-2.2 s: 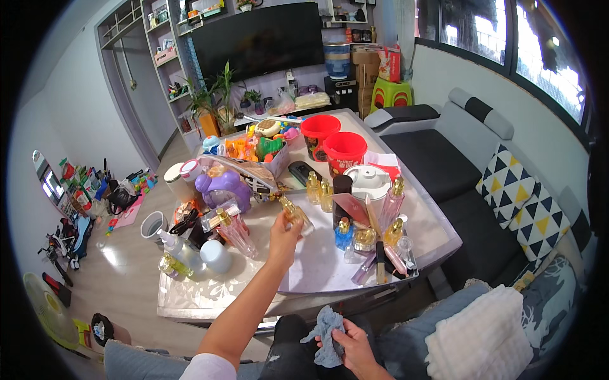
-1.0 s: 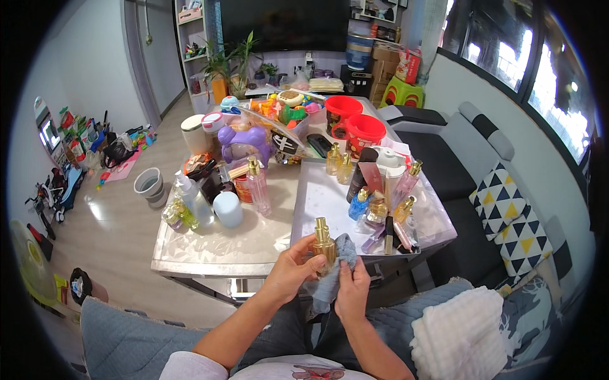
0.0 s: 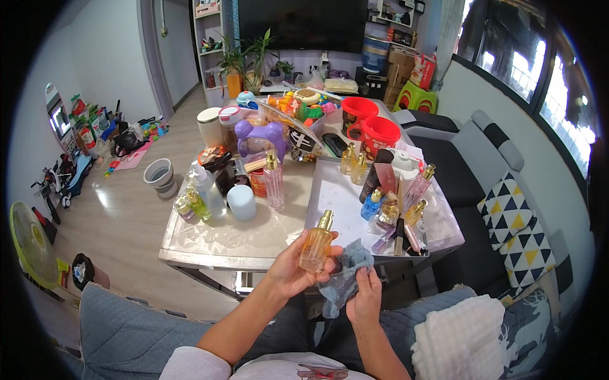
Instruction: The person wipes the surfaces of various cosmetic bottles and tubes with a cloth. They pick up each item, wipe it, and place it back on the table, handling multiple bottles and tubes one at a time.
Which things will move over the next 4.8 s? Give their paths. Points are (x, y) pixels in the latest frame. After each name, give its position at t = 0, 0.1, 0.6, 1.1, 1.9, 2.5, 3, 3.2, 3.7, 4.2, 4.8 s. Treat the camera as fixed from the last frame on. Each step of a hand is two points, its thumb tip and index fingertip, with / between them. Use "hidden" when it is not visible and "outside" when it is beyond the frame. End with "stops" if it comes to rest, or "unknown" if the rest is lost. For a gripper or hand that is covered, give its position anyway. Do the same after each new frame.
blue-grey cloth: (345, 275) (345, 275) (345, 276) (351, 237) (319, 284) (315, 287) (315, 284) (312, 282) (314, 271) (315, 270) (314, 288)
amber bottle with gold cap: (317, 244) (314, 244) (309, 248) (322, 257) (300, 251) (297, 251) (306, 252) (310, 244) (309, 246) (310, 244) (312, 249)
left hand: (301, 229)/(335, 233) (298, 228)/(334, 232) (298, 238)/(320, 223) (332, 268)/(331, 241) (288, 234)/(296, 211) (290, 231)/(297, 213) (302, 241)/(305, 221) (310, 246)/(310, 225) (312, 248)/(311, 228) (311, 247)/(311, 225) (319, 251)/(316, 232)
right hand: (362, 267)/(354, 255) (362, 267)/(353, 255) (362, 268)/(353, 256) (345, 254)/(349, 238) (324, 281)/(321, 271) (321, 284)/(320, 274) (322, 277)/(316, 268) (320, 266)/(315, 256) (314, 263)/(312, 250) (315, 263)/(312, 250) (318, 274)/(314, 264)

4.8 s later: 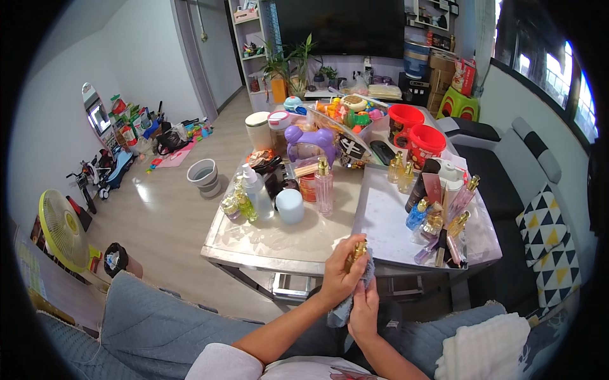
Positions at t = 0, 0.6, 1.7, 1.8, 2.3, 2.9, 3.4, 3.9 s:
blue-grey cloth: (354, 294) (375, 274) (344, 322) (345, 316) (350, 307) stops
amber bottle with gold cap: (357, 256) (361, 272) (355, 277) (345, 277) (217, 227) (230, 218) (231, 229) (233, 217)
left hand: (363, 258)/(361, 239) (373, 282)/(359, 248) (368, 283)/(359, 262) (359, 278)/(350, 257) (226, 224)/(209, 212) (243, 221)/(223, 205) (241, 240)/(223, 216) (241, 230)/(227, 214)
right hand: (360, 281)/(356, 270) (381, 273)/(364, 269) (359, 287)/(348, 283) (356, 287)/(345, 283) (370, 290)/(355, 287) stops

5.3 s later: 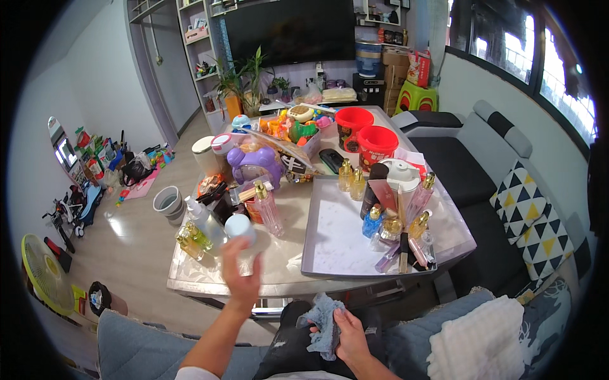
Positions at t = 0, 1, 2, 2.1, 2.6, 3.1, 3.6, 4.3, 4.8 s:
blue-grey cloth: (324, 323) (336, 322) (349, 277) (344, 282) (341, 290) (336, 288) (339, 300) (313, 317) (314, 302)
amber bottle with gold cap: (345, 176) (333, 177) (332, 277) (330, 282) (328, 296) (325, 306) (320, 291) (290, 286) (296, 307)
left hand: (255, 254)/(245, 237) (336, 182)/(325, 167) (334, 292)/(333, 268) (334, 297)/(332, 273) (334, 311)/(333, 282) (333, 310)/(337, 292) (322, 299)/(321, 280) (315, 290)/(304, 273) (319, 313)/(309, 285)
right hand: (337, 309)/(322, 307) (346, 313)/(336, 308) (337, 298)/(341, 280) (340, 292)/(339, 276) (356, 280)/(344, 275) (336, 297)/(344, 283) (337, 304)/(340, 298) (314, 317)/(313, 308) (312, 313)/(311, 298)

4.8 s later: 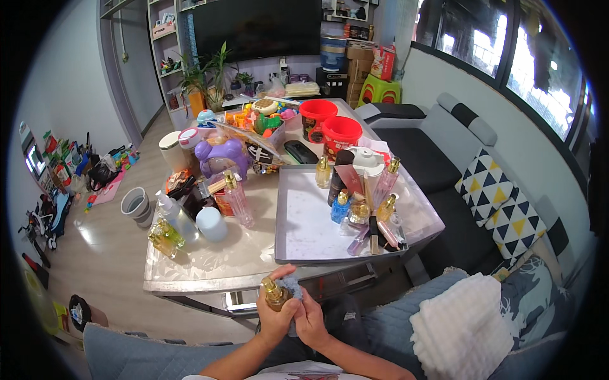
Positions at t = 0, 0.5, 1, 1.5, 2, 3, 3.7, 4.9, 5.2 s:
blue-grey cloth: (292, 290) (298, 334) (289, 300) (281, 315) (288, 314) (307, 298) (419, 314) (380, 306) (362, 313)
amber bottle with gold cap: (276, 294) (287, 308) (270, 301) (250, 287) (190, 248) (188, 240) stops
left hand: (299, 300)/(285, 273) (306, 307)/(302, 296) (293, 299)/(284, 285) (270, 281)/(258, 275) (205, 246)/(190, 239) (201, 248)/(180, 236) (241, 235)/(223, 220) (319, 183)/(311, 159) (321, 180)/(311, 167)
right hand: (292, 300)/(288, 286) (303, 293)/(285, 296) (290, 301)/(281, 287) (284, 296)/(274, 292) (300, 298)/(288, 294) (302, 319)/(319, 308) (412, 368)/(433, 326) (392, 292)/(395, 308) (380, 286)/(369, 298)

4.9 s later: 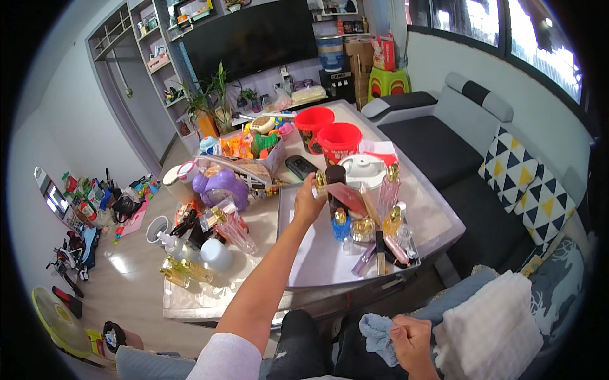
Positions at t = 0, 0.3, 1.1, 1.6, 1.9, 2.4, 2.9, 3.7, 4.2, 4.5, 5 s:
blue-grey cloth: (379, 335) (371, 334) (308, 309) (327, 306) (310, 307) (314, 318) (316, 326) (313, 318) (304, 295) (308, 310) (317, 309)
amber bottle with gold cap: (320, 185) (317, 188) (323, 328) (297, 312) (297, 318) (305, 327) (296, 319) (292, 310) (288, 311) (298, 324) (304, 321)
left hand: (326, 197)/(314, 174) (326, 195)/(314, 182) (328, 336)/(324, 316) (307, 324)/(304, 301) (308, 325)/(297, 304) (316, 337)/(304, 315) (318, 329)/(300, 306) (310, 322)/(300, 297) (298, 322)/(289, 300) (300, 330)/(296, 311) (307, 329)/(302, 307)
right hand: (389, 322)/(399, 335) (390, 306)/(379, 318) (322, 321)/(320, 309) (347, 304)/(344, 289) (315, 319)/(311, 300) (324, 310)/(311, 304) (325, 308)/(313, 305) (319, 306)/(311, 297) (302, 317)/(305, 296) (311, 314)/(308, 302) (322, 308)/(313, 304)

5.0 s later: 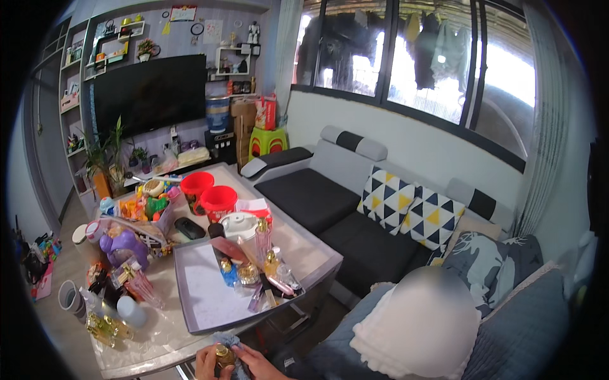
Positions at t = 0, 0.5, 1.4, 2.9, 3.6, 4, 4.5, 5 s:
blue-grey cloth: (231, 348) (223, 346) hidden (231, 352) (232, 372) stops
amber bottle with gold cap: (223, 356) (208, 356) (208, 341) (195, 358) (114, 349) (117, 340) (115, 339) (111, 334)
left hand: (230, 365)/(217, 346) (221, 360)/(211, 352) (219, 354)/(205, 337) (207, 357)/(195, 345) (122, 344)/(103, 339) (129, 340)/(110, 335) (128, 344)/(105, 333) (121, 346)/(103, 338)
right hand: (235, 346)/(227, 344) (228, 359)/(228, 345) (237, 349)/(230, 340) (228, 366)/(224, 362) (235, 364)/(224, 358) (238, 361)/(228, 357) (240, 363)/(230, 359) (237, 364)/(224, 362)

